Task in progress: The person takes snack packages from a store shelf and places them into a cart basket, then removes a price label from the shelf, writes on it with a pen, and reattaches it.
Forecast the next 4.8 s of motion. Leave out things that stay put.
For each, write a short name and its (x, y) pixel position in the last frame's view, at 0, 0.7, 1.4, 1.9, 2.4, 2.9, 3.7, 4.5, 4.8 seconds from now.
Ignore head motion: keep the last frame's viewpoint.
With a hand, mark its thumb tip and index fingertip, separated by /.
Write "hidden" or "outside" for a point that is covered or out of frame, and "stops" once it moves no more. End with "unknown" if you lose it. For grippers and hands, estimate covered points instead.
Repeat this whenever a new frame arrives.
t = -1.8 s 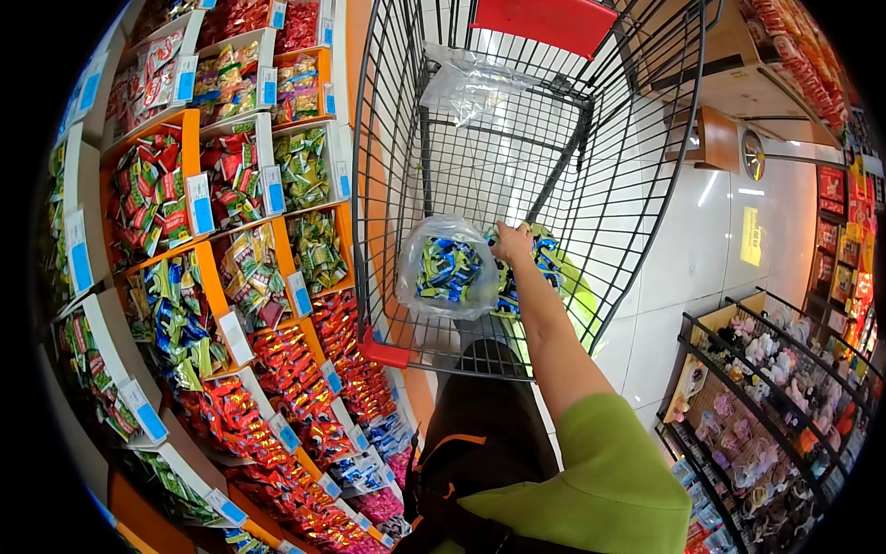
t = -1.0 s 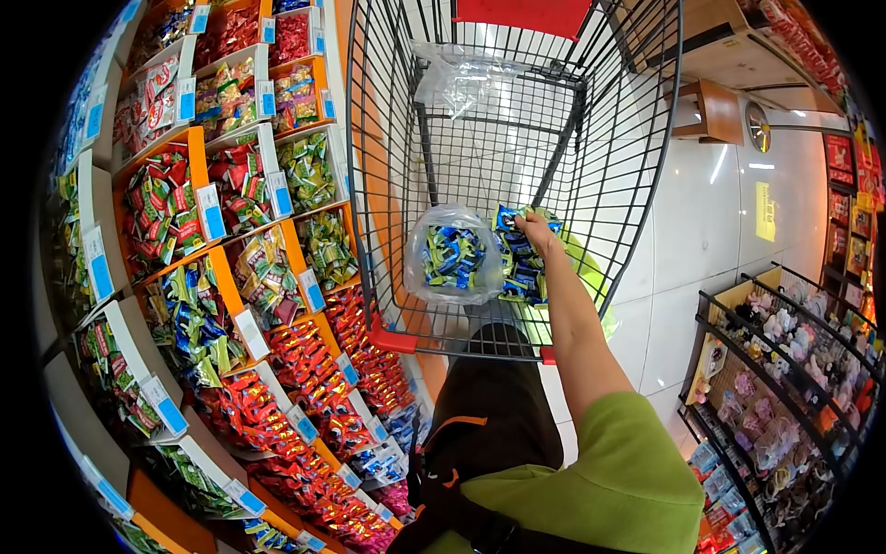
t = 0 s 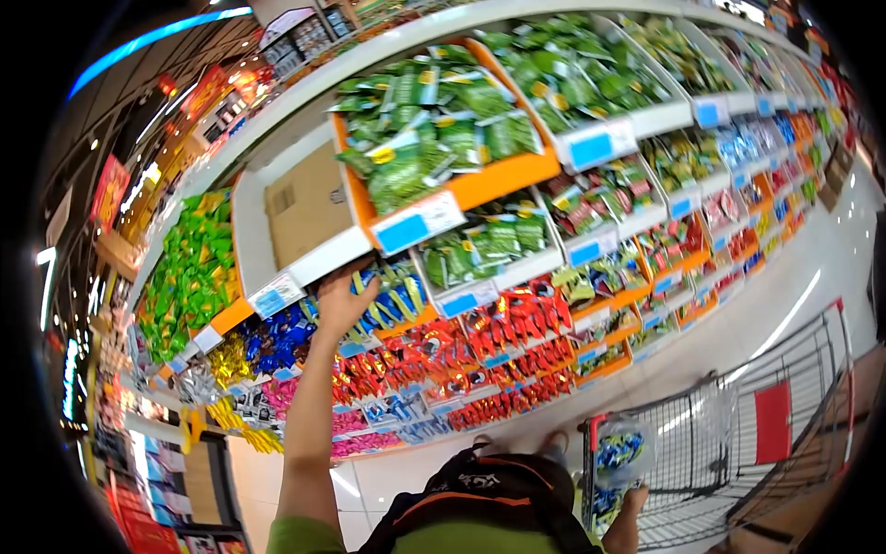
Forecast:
blue and green snack packets: (354, 285) (386, 384) (381, 409) (392, 381) (381, 386) (396, 374) (403, 369) (390, 393) (388, 397)
blue and green snack packet: hidden hidden hidden (378, 426) (376, 434) (374, 446) stops
left hand: (372, 281)/(364, 261) (402, 395)/(391, 357) (402, 429)/(385, 379) (388, 417)/(375, 374) (386, 425)/(375, 385) (376, 419)/(378, 388) (371, 419)/(380, 384) (379, 424)/(365, 380) (379, 420)/(371, 386)
right hand: (632, 490)/(639, 486) (592, 398)/(599, 377) (404, 391)/(412, 371) (409, 392)/(417, 357) (400, 397)/(403, 352) (408, 386)/(434, 385) (413, 384)/(446, 366) (397, 417)/(400, 388) (392, 414)/(396, 396)

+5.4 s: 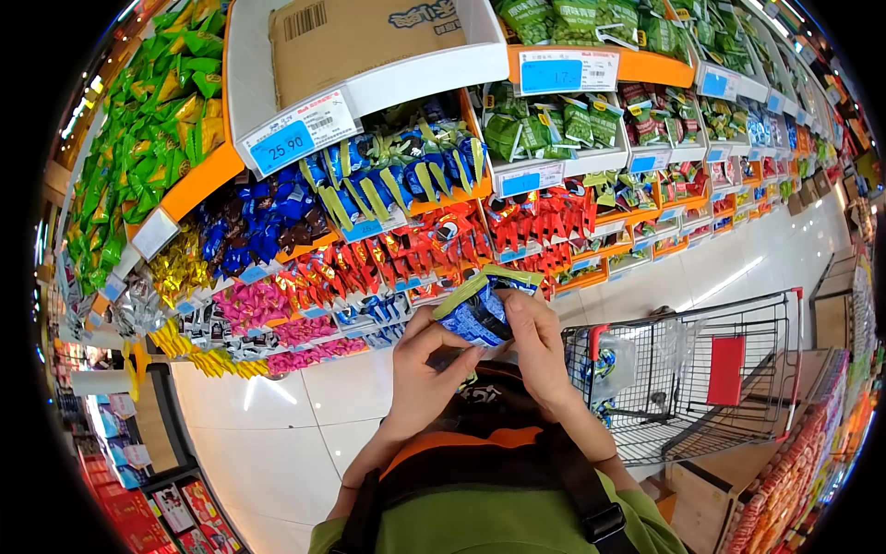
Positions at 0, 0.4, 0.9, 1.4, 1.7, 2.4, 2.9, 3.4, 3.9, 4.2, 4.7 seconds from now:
blue and green snack packets: (482, 307) (494, 312) (534, 327) (601, 421) (600, 420) (610, 407) (610, 407) (610, 407) (610, 407) (610, 407) hidden
blue and green snack packet: hidden hidden hidden (491, 342) (536, 350) (538, 322) (507, 301) (503, 282) (501, 288) (499, 290) (639, 378)
left hand: (477, 350)/(469, 343) (494, 356)/(488, 348) (514, 358)/(514, 346) (498, 319)/(509, 306) (530, 338)/(545, 302) (513, 309)/(529, 272) (473, 316)/(478, 288) (478, 317)/(476, 292) (509, 328)/(497, 321) (514, 338)/(503, 323) (358, 177)/(331, 144)
right hand: (511, 302)/(485, 302) (519, 300)/(497, 299) (534, 358)/(552, 323) (585, 434)/(589, 424) (590, 431)/(586, 425) (535, 331)/(548, 300) (494, 337)/(522, 268) (512, 306)/(533, 258) (543, 281)/(521, 267) (531, 294)/(527, 269) (636, 377)/(644, 372)

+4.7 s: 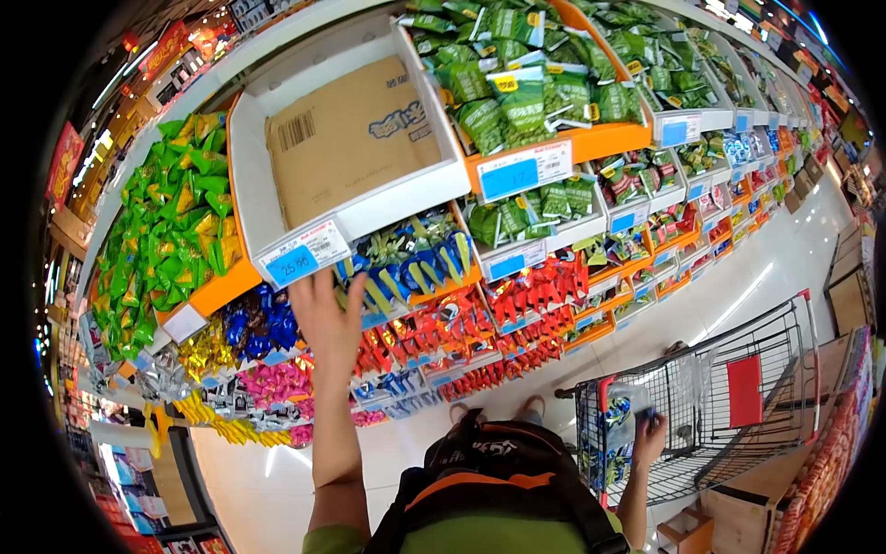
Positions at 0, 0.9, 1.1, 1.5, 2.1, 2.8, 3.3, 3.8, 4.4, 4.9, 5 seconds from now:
bunch of blue and green snack packets: hidden hidden hidden (353, 286) (360, 291) (448, 403) (461, 384) (463, 384) (478, 385) (466, 397) (470, 391)
left hand: (360, 280)/(333, 253) (373, 255)/(353, 233) (374, 258)/(346, 231) (386, 263)/(354, 230) (362, 294)/(346, 273) (449, 400)/(443, 369) (454, 396)/(448, 394) (460, 399)/(452, 387) (421, 383)/(454, 389) (429, 397)/(455, 383) (455, 407)/(458, 391)
right hand: (646, 421)/(654, 415) (605, 475)/(610, 473) (607, 470)/(612, 468) (611, 469)/(615, 467) (668, 421)/(674, 414) (481, 404)/(470, 380) (489, 385)/(482, 365) (492, 385)/(486, 362) (499, 383)/(503, 363) (473, 410)/(479, 384) (483, 393)/(493, 382)

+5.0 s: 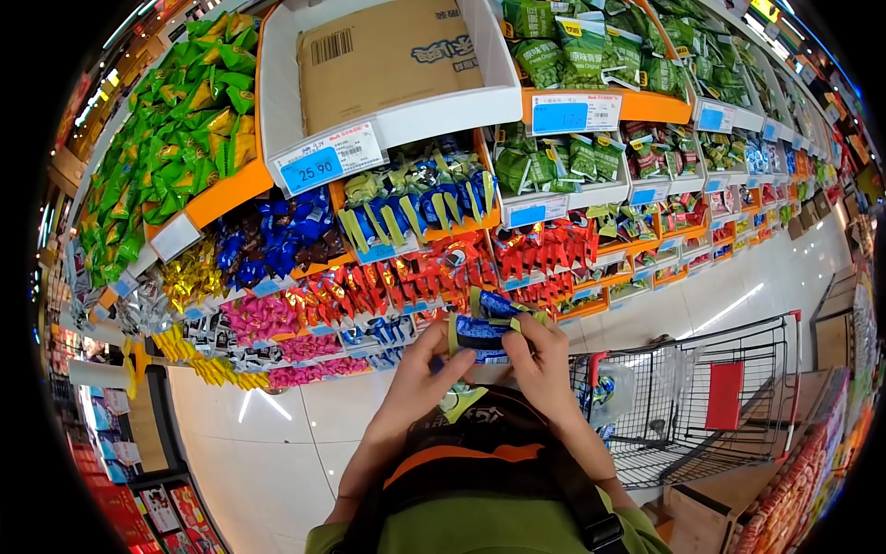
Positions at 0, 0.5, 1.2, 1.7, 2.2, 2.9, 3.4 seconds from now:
bunch of blue and green snack packets: (483, 335) (480, 337) (521, 314) (495, 337) (497, 337) (603, 390) (613, 443)
left hand: (466, 351)/(469, 334) (470, 358)/(462, 346) (456, 370)/(470, 328) (445, 340)/(473, 332) (457, 344)/(471, 332) (526, 368)/(538, 341) (533, 339)/(541, 321)
right hand: (497, 339)/(507, 329) (504, 330)/(507, 341) (526, 330)/(520, 315) (497, 345)/(505, 329) (504, 340)/(508, 333) (601, 392)/(611, 385) (599, 453)/(609, 444)

